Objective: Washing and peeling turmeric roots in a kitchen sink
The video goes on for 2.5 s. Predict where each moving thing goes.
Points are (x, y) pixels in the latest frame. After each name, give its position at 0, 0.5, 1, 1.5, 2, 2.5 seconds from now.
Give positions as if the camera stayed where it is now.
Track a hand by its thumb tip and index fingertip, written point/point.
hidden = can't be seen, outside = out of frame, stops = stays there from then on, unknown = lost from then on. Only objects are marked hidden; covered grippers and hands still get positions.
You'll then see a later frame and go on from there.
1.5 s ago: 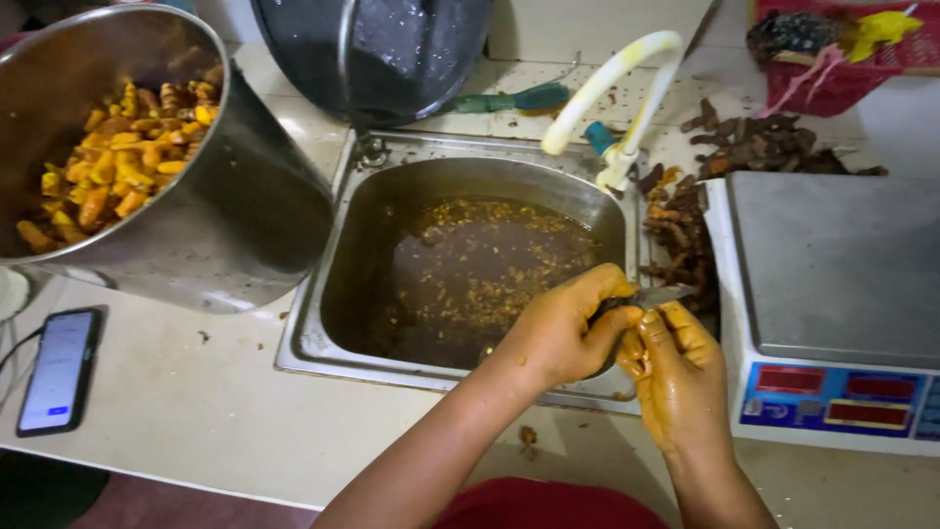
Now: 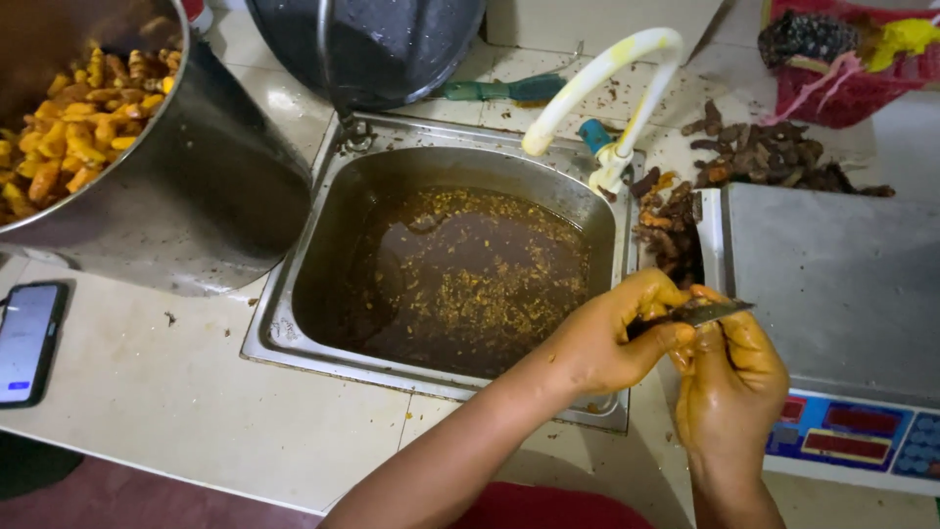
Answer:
small dark knife: (693, 314) (701, 325) (697, 309) (713, 328) (716, 336) (708, 330)
small turmeric root: (693, 307) (698, 311) (686, 322) (700, 319) (714, 327) (708, 321)
left hand: (686, 327)/(680, 312) (693, 340)/(668, 320) (691, 327)/(674, 321) (694, 341)/(692, 323) (707, 348)/(706, 329) (704, 346)/(700, 328)
right hand: (703, 320)/(703, 298) (698, 324)/(692, 302) (701, 330)/(700, 303) (691, 333)/(690, 307) (718, 337)/(713, 307) (719, 336)/(707, 306)

